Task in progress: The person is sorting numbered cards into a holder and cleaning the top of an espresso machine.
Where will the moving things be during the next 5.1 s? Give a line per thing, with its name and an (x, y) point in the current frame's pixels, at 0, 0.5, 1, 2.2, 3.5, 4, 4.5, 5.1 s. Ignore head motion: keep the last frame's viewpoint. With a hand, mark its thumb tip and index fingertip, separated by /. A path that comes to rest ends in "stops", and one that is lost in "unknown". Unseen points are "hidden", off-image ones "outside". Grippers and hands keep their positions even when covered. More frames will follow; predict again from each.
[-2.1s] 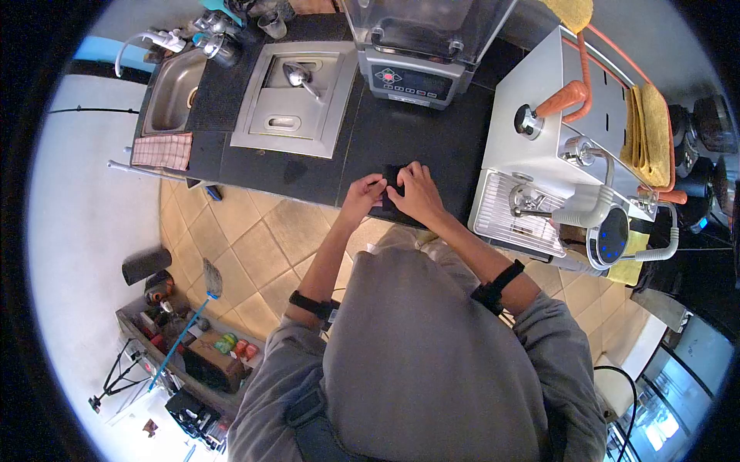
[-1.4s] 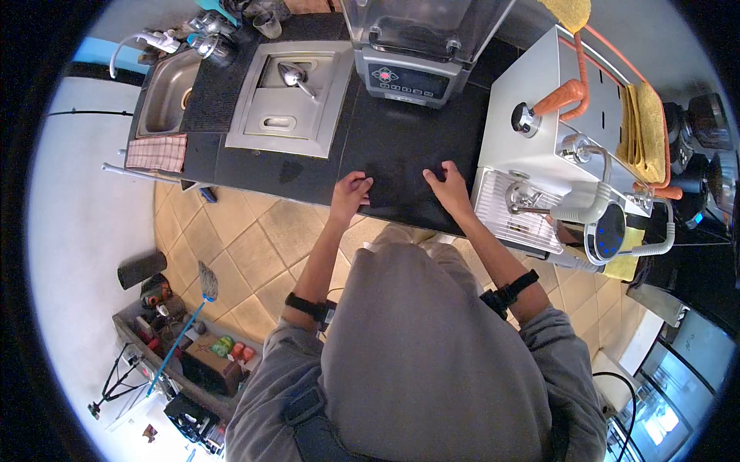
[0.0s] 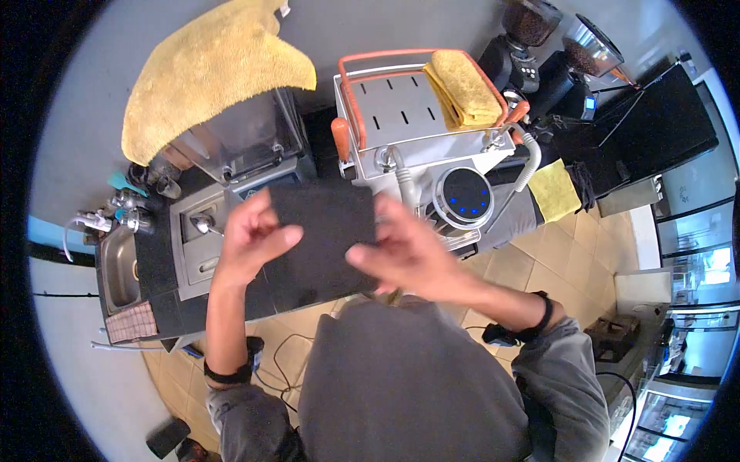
small black cloth: (323, 237) (474, 72) (464, 75) stops
grey and yellow two-sided cloth: (510, 217) (510, 217) (510, 217) (494, 218) (337, 368) (270, 286) (300, 268) (287, 253)
left hand: (300, 221)/(300, 193) (465, 64)/(447, 55) (440, 67)/(420, 42) (516, 265)/(511, 262) (314, 372)/(312, 364) (215, 299)/(212, 292) (281, 311)/(280, 305) (250, 249)/(248, 244)
right hand: (364, 241)/(375, 212) (489, 76)/(500, 86) (491, 64)/(491, 68) (513, 211)/(518, 205) (335, 377)/(338, 367) (317, 266)/(312, 256) (350, 285)/(347, 280) (331, 231)/(336, 226)

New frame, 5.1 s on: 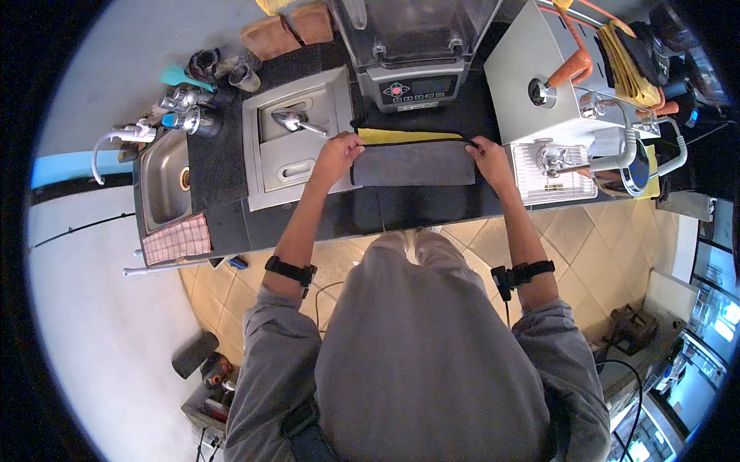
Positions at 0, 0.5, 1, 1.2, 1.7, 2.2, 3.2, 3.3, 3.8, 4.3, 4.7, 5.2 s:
grey and yellow two-sided cloth: (413, 161) (411, 152) (412, 148) (418, 159) (421, 167) (419, 163) (421, 168) (418, 166) (382, 169) (382, 172) (415, 168) (438, 178)
left hand: (363, 150)/(361, 144) (366, 135)/(360, 127) (365, 125)/(360, 121) (369, 146)/(362, 141) (373, 151)/(362, 150) (400, 175)/(399, 148) (422, 189)/(422, 158) (422, 187)/(421, 157) (363, 179)/(358, 167) (366, 182)/(353, 163) (391, 189)/(405, 171) (414, 195)/(420, 183)
right hand: (469, 147)/(472, 142) (466, 146)/(474, 142) (468, 146)/(476, 144) (472, 151)/(481, 147) (476, 151)/(482, 146) (446, 166)/(452, 141) (458, 173)/(478, 166) (460, 166)/(479, 155) (367, 193)/(365, 164) (409, 176)/(424, 166) (448, 179)/(457, 168) (497, 244)/(494, 244)

